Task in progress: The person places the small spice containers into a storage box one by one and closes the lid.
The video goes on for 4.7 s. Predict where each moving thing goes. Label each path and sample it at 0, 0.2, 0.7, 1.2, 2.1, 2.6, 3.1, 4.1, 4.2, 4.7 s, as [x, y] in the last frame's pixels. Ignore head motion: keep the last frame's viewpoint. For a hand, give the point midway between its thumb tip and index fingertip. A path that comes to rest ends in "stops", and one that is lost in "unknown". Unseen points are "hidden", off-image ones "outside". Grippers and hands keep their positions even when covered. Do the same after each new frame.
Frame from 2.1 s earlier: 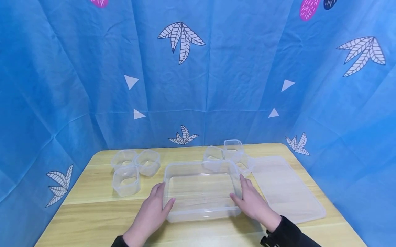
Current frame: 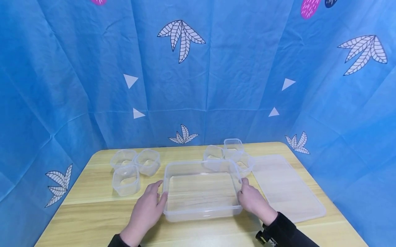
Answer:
left hand: [159, 187] [158, 186] [151, 183] [139, 183] [125, 180] [126, 182] [126, 184] [127, 188] stops

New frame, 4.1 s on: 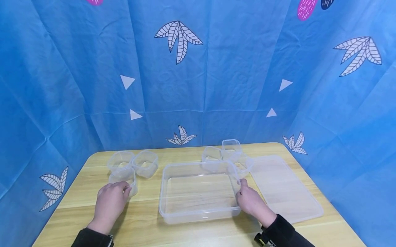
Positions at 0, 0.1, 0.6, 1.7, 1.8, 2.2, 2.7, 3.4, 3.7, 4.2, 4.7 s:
small clear plastic spice container: [123, 181] [123, 181] [122, 183] [127, 187] [129, 186] [132, 184] [135, 181] [141, 177] [144, 176] [151, 173] [159, 172]
left hand: [124, 190] [124, 190] [124, 190] [129, 190] [130, 189] [134, 186] [137, 183] [141, 180] [145, 179] [153, 178] [161, 178]

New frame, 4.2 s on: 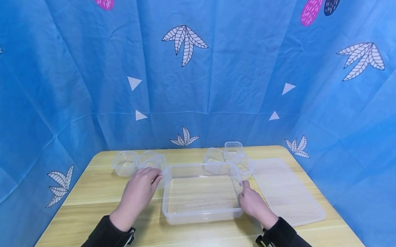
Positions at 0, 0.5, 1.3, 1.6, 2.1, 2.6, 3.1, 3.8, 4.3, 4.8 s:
small clear plastic spice container: [156, 172] [163, 171] [173, 172] [176, 174] [178, 181] [178, 188] [178, 190] [178, 189] [178, 187] [177, 184]
left hand: [157, 177] [165, 177] [175, 179] [179, 182] [179, 190] [178, 196] [179, 199] [179, 199] [179, 196] [178, 193]

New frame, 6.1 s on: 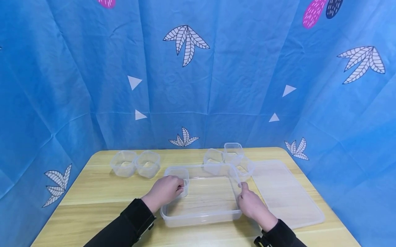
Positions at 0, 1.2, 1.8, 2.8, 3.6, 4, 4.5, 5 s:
left hand: [177, 191] [168, 171] [148, 161] [127, 161] [126, 162] [126, 164] [125, 165] [124, 165]

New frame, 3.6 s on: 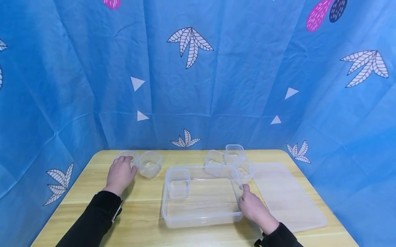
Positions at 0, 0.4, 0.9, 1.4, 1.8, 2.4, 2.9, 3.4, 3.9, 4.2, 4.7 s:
small clear plastic spice container: [126, 161] [126, 161] [127, 161] [125, 163] [123, 164] [120, 163] [123, 159] [125, 157] [136, 156] [143, 155] [154, 156]
left hand: [128, 163] [128, 164] [127, 165] [125, 166] [122, 165] [120, 163] [124, 161] [127, 160] [138, 159] [146, 159] [156, 160]

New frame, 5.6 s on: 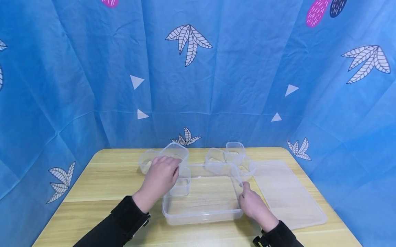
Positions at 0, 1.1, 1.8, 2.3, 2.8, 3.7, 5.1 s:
small clear plastic spice container: [173, 158] [192, 166] [200, 174] [205, 185] [207, 189] [206, 198] [206, 198]
left hand: [175, 166] [191, 175] [196, 183] [202, 193] [202, 198] [198, 206] [195, 208]

